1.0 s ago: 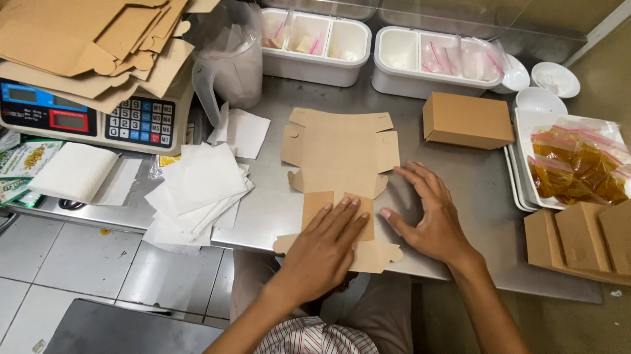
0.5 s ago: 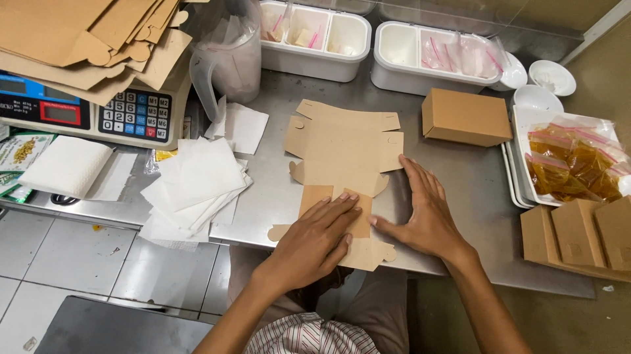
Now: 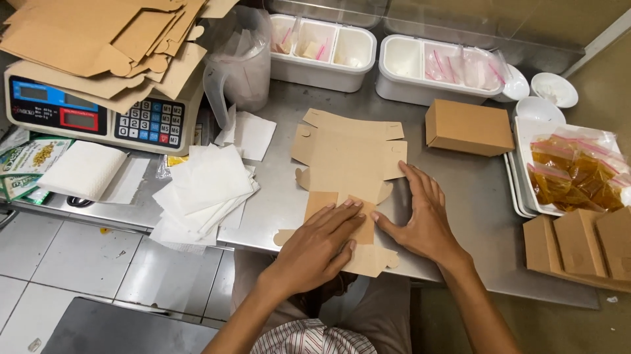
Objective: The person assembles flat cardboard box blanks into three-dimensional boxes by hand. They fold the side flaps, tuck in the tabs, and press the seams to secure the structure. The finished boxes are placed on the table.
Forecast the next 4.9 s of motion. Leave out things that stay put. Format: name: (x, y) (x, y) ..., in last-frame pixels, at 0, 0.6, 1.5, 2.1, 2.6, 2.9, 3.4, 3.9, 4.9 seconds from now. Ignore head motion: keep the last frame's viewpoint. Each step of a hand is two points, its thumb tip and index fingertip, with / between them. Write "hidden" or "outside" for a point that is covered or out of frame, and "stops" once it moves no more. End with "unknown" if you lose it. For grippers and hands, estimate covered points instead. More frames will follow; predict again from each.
left hand: (354, 244)/(365, 217) (357, 244)/(367, 217) (359, 237)/(367, 212) (361, 238)/(368, 212) (362, 239)/(369, 211) (359, 240)/(367, 212) (357, 243)/(364, 215) (359, 244)/(365, 215) (282, 231)/(331, 208)
right hand: (376, 216)/(399, 165) (370, 237)/(398, 166) (374, 204)/(406, 160) (367, 239)/(401, 164) (375, 212)/(407, 165) (375, 204)/(403, 160) (368, 231)/(392, 169) (366, 243)/(388, 172) (394, 225)/(354, 212)

